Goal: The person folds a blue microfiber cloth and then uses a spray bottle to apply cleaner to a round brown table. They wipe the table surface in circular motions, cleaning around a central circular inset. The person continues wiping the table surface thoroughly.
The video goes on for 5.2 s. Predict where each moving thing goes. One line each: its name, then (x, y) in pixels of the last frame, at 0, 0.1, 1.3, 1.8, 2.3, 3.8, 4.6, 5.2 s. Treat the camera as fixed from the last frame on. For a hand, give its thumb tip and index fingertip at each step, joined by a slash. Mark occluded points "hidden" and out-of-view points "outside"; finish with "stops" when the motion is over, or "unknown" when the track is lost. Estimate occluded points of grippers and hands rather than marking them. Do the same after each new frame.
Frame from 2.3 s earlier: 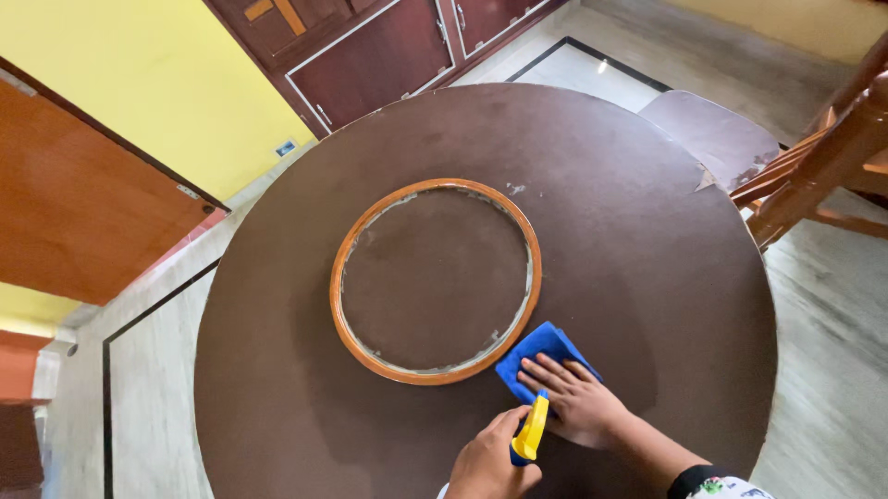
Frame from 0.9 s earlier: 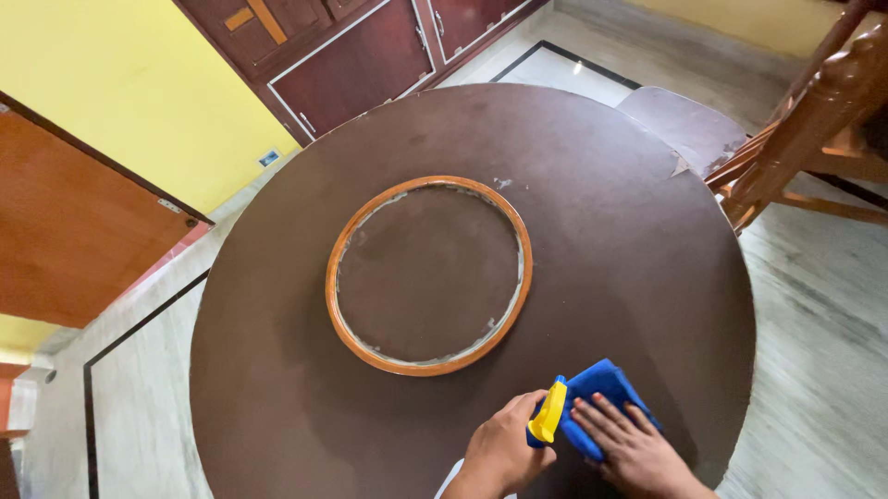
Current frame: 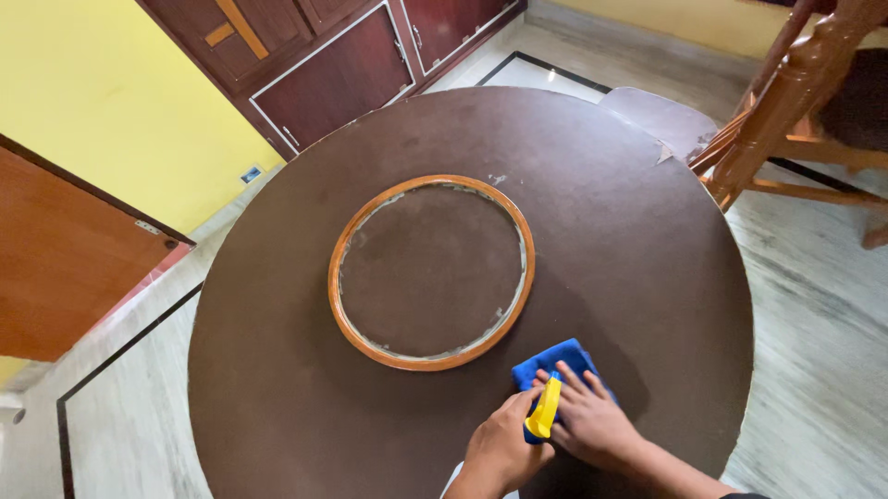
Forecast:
blue microfiber cloth: (558, 374) (535, 387) (680, 238) (703, 222) (570, 342) (646, 147) (574, 229) (551, 169)
spray bottle with yellow trigger head: (540, 420) (537, 416) (632, 336) (629, 337) (593, 362) (620, 246) (607, 235) (609, 230)
left hand: (546, 444)/(538, 387) (548, 440)/(535, 380) (646, 355)/(618, 311) (645, 358)/(614, 312) (608, 381)/(575, 328) (639, 256)/(601, 232) (627, 235)/(587, 223) (629, 235)/(585, 220)
right hand: (549, 428)/(537, 381) (540, 450)/(529, 413) (663, 282)/(658, 235) (677, 257)/(687, 215) (594, 409)/(567, 371) (630, 188)/(625, 149) (609, 270)/(576, 260) (554, 207)/(537, 185)

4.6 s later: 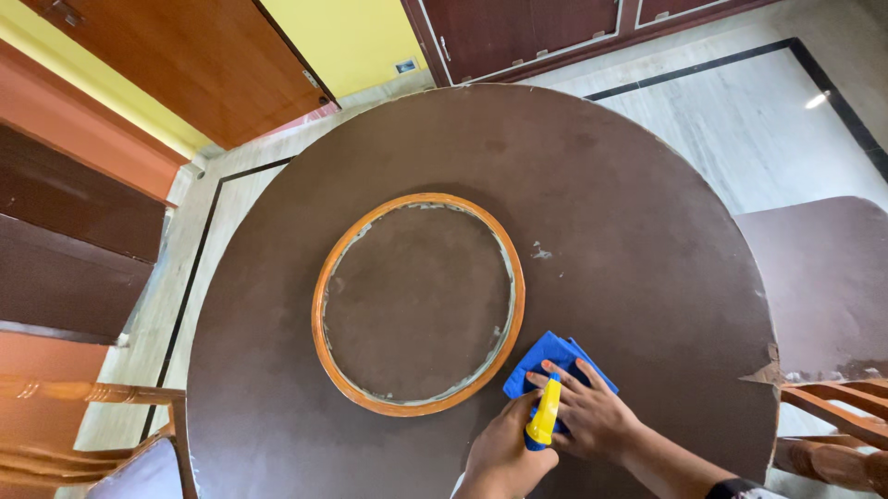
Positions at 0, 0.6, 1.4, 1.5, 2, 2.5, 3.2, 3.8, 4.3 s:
blue microfiber cloth: (556, 369) (596, 286) (749, 302) (695, 335) (658, 411) (737, 361) (614, 470) (702, 381) (675, 366)
spray bottle with yellow trigger head: (541, 423) (551, 419) (547, 438) (545, 446) (550, 481) outside (545, 498) (653, 424) (666, 392)
left hand: (552, 445)/(541, 389) (557, 446)/(547, 383) (551, 469)/(540, 402) (549, 476)/(541, 410) outside/(550, 443) outside/(536, 468) outside/(544, 459) (666, 454)/(642, 390) (685, 417)/(656, 362)
right hand: (548, 439)/(530, 399) (562, 330)/(571, 290) (726, 322)/(741, 298) (669, 368)/(672, 335) (627, 470)/(616, 408) (718, 392)/(721, 346) outside/(577, 483) (698, 444)/(662, 389) (685, 436)/(647, 397)

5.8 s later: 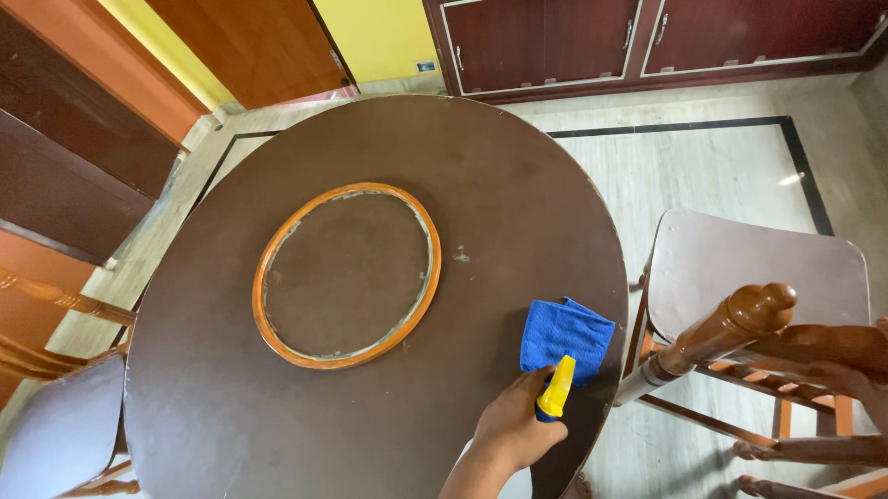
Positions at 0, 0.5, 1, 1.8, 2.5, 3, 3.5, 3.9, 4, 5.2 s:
blue microfiber cloth: (566, 341) (566, 341) (566, 341) (565, 320) (581, 218) (501, 269) (570, 130) (524, 122) (498, 149) (485, 165)
spray bottle with yellow trigger head: (552, 396) (553, 396) (572, 359) (550, 335) (537, 321) (501, 293) (501, 259) (479, 260) (472, 254) (492, 279)
wooden slat-back chair: hidden (787, 306) (785, 257) (720, 232) (720, 232) (720, 232) hidden hidden hidden hidden
left hand: (558, 426)/(550, 365) (560, 420)/(548, 361) (586, 385)/(560, 336) (564, 356)/(536, 312) (548, 340)/(527, 301) (514, 308)/(485, 271) (518, 273)/(485, 246) (499, 266)/(463, 247) (495, 262)/(458, 245) (513, 282)/(475, 274)

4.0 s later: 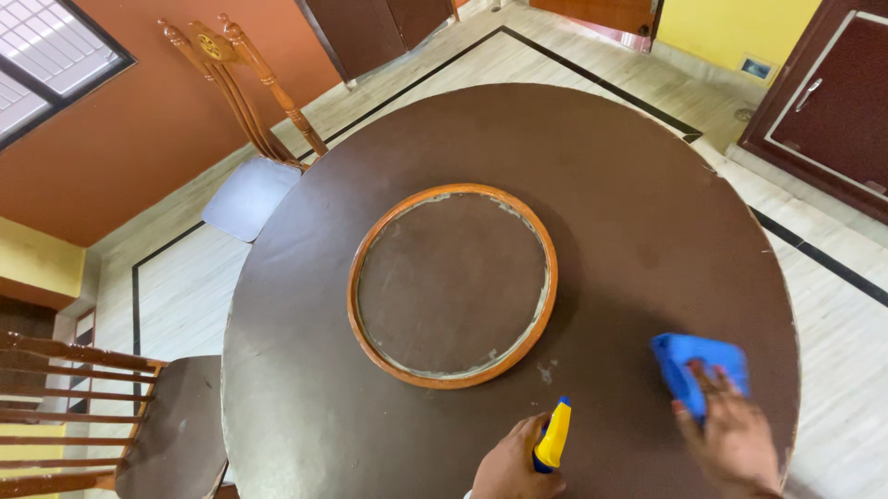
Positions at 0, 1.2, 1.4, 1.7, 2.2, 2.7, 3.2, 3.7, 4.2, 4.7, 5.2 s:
blue microfiber cloth: (698, 371) (670, 360) (720, 361) (642, 412) (650, 472) (744, 446) (610, 384) (552, 409) (599, 342) (656, 315) (568, 438)
spray bottle with yellow trigger head: (549, 444) (541, 489) (542, 493) (549, 498) (557, 493) (557, 495) (558, 472) (566, 435) (570, 420) (569, 424) (546, 439)
left hand: (560, 484)/(548, 416) outside/(535, 459) outside/(534, 466) outside/(541, 469) outside/(551, 461) outside/(552, 464) outside/(549, 446) (587, 464)/(555, 412) (588, 446)/(560, 399) (589, 452)/(558, 403) (566, 468)/(537, 416)
right hand: (680, 407)/(693, 367) (634, 389)/(645, 346) (679, 382)/(696, 345) (648, 457)/(640, 409) outside/(611, 469) (690, 471)/(724, 413) (612, 430)/(603, 372) (553, 479)/(519, 439) (580, 382)/(569, 343) (643, 335)/(654, 306) outside/(537, 457)

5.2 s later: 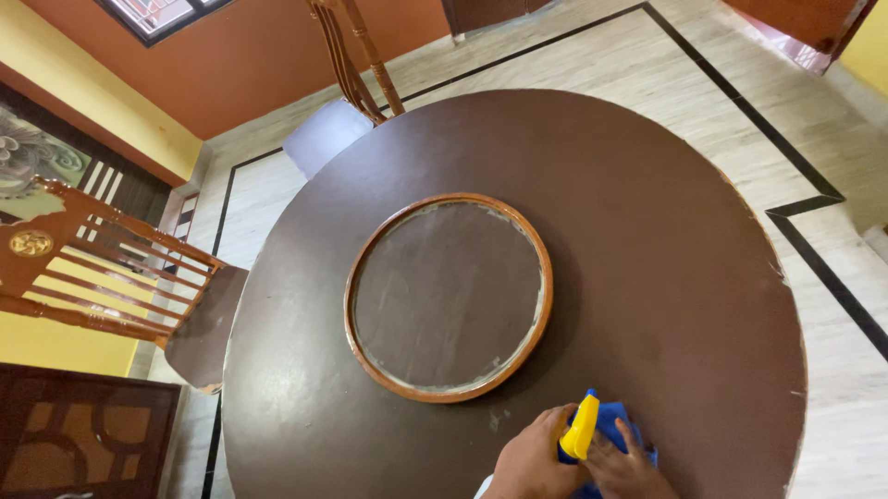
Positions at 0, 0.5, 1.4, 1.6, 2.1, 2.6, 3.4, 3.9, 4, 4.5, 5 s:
blue microfiber cloth: (610, 437) (782, 407) (538, 410) (547, 383) (587, 333) (661, 263) (788, 208) (604, 351) (602, 351) (598, 305) (611, 264)
spray bottle with yellow trigger head: (576, 435) (562, 436) (543, 427) (560, 420) (605, 371) (622, 349) (619, 341) (601, 365) (594, 369) (594, 361) (635, 296)
left hand: (584, 473)/(577, 408) (566, 472)/(560, 410) (551, 463)/(542, 397) (570, 451)/(557, 394) (620, 395)/(596, 348) (635, 371)/(611, 328) (635, 366)/(611, 324) (622, 389)/(587, 342) (614, 395)/(581, 346) (613, 379)/(580, 338) (656, 314)/(615, 282)
right hand: (591, 497)/(575, 435) (742, 445)/(752, 395) (525, 477)/(515, 420) (540, 438)/(517, 399) (588, 380)/(562, 348) (640, 298)/(631, 254) (765, 221)/(781, 211) (606, 396)/(590, 358) (599, 399)/(580, 362) (601, 350)/(573, 318) (626, 303)/(591, 281)

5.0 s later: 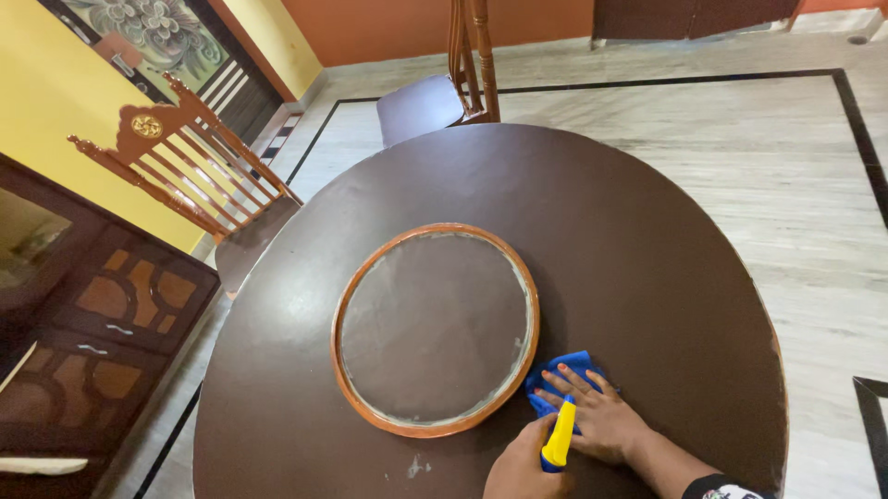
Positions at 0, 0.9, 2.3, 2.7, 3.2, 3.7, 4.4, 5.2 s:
blue microfiber cloth: (566, 385) (741, 333) (565, 353) (602, 309) (687, 257) (718, 237) (577, 364) (593, 296)
spray bottle with yellow trigger head: (558, 442) (589, 441) (559, 423) (592, 375) (626, 350) (616, 363) (588, 393) (596, 367)
left hand: (563, 475)/(550, 414) (602, 475)/(582, 414) (573, 453)/(550, 395) (613, 402)/(582, 354) (650, 378)/(612, 331) (643, 393)/(604, 346) (611, 427)/(577, 372) (622, 392)/(582, 348)
right hand: (556, 436)/(540, 391) (702, 358)/(714, 317) (552, 395)/(536, 356) (594, 349)/(579, 308) (663, 290)/(659, 253) (720, 260)/(719, 227) (587, 423)/(551, 374) (591, 340)/(567, 301)

